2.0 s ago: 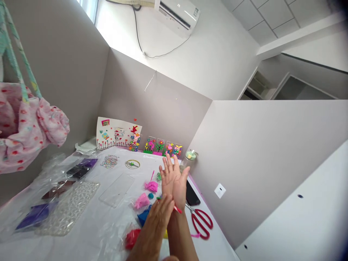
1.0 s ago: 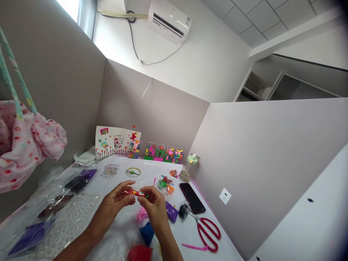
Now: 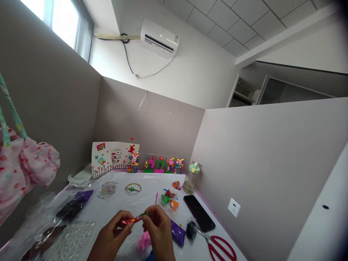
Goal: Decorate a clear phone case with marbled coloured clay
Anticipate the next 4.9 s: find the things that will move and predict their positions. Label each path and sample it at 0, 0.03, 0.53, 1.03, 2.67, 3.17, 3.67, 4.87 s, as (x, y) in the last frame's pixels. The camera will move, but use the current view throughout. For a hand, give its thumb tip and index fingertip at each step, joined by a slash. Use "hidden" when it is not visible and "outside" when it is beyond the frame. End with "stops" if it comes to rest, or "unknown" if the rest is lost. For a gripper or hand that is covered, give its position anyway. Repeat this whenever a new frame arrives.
marbled red multicoloured clay: (134, 220) (134, 221) (136, 221) (135, 222) hidden hidden hidden outside
right hand: (142, 217)/(143, 216) (142, 218)/(143, 217) (141, 217)/(141, 210) (135, 223)/(136, 222) unknown

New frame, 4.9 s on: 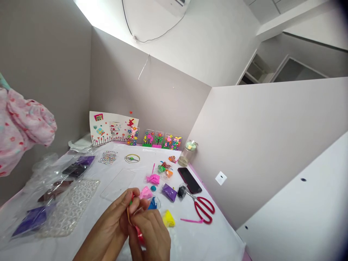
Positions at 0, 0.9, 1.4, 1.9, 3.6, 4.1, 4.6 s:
marbled red multicoloured clay: (129, 211) hidden hidden (144, 221) hidden hidden hidden
right hand: (135, 222)/(128, 223) (153, 199)/(145, 180) unknown

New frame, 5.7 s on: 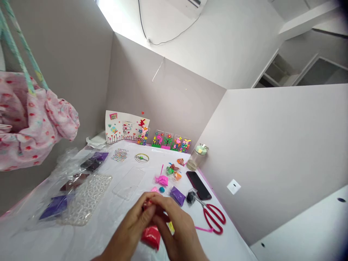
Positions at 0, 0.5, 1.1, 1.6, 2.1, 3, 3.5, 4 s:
marbled red multicoloured clay: (147, 205) (135, 190) (136, 190) (137, 190) (137, 191) (136, 191) (137, 190) (134, 187)
small green clay piece: (141, 157) (141, 157) hidden hidden hidden (144, 151) (149, 150) (149, 152)
left hand: (157, 204)/(163, 200) (148, 183)/(142, 194) (148, 187)/(143, 197) (149, 188)/(143, 199) (149, 188)/(144, 199) (149, 187)/(144, 198) (149, 189)/(144, 198) (145, 183)/(142, 191)
right hand: (159, 213)/(152, 202) (144, 158)/(144, 155) (141, 158)/(143, 156) (140, 157)/(143, 154) (139, 157)/(141, 156) (143, 151)/(143, 152) (149, 149)/(148, 152) (148, 153)/(150, 155)

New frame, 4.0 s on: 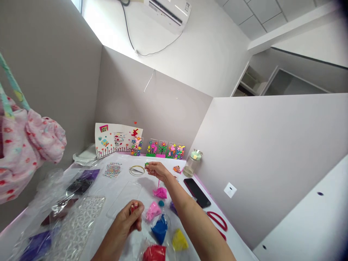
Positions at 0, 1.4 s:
marbled red multicoloured clay: (133, 209) (126, 202)
small green clay piece: (146, 165) (140, 199)
left hand: (145, 203)/(142, 211) (139, 197)/(138, 202)
right hand: (144, 166)/(147, 167) (140, 197)/(140, 199)

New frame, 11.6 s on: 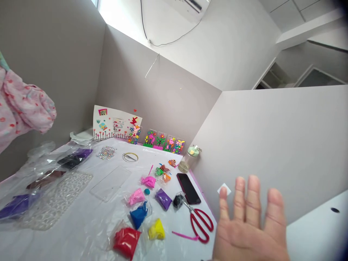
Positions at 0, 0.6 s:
right hand: (239, 225)/(270, 188) (247, 219)/(217, 185)

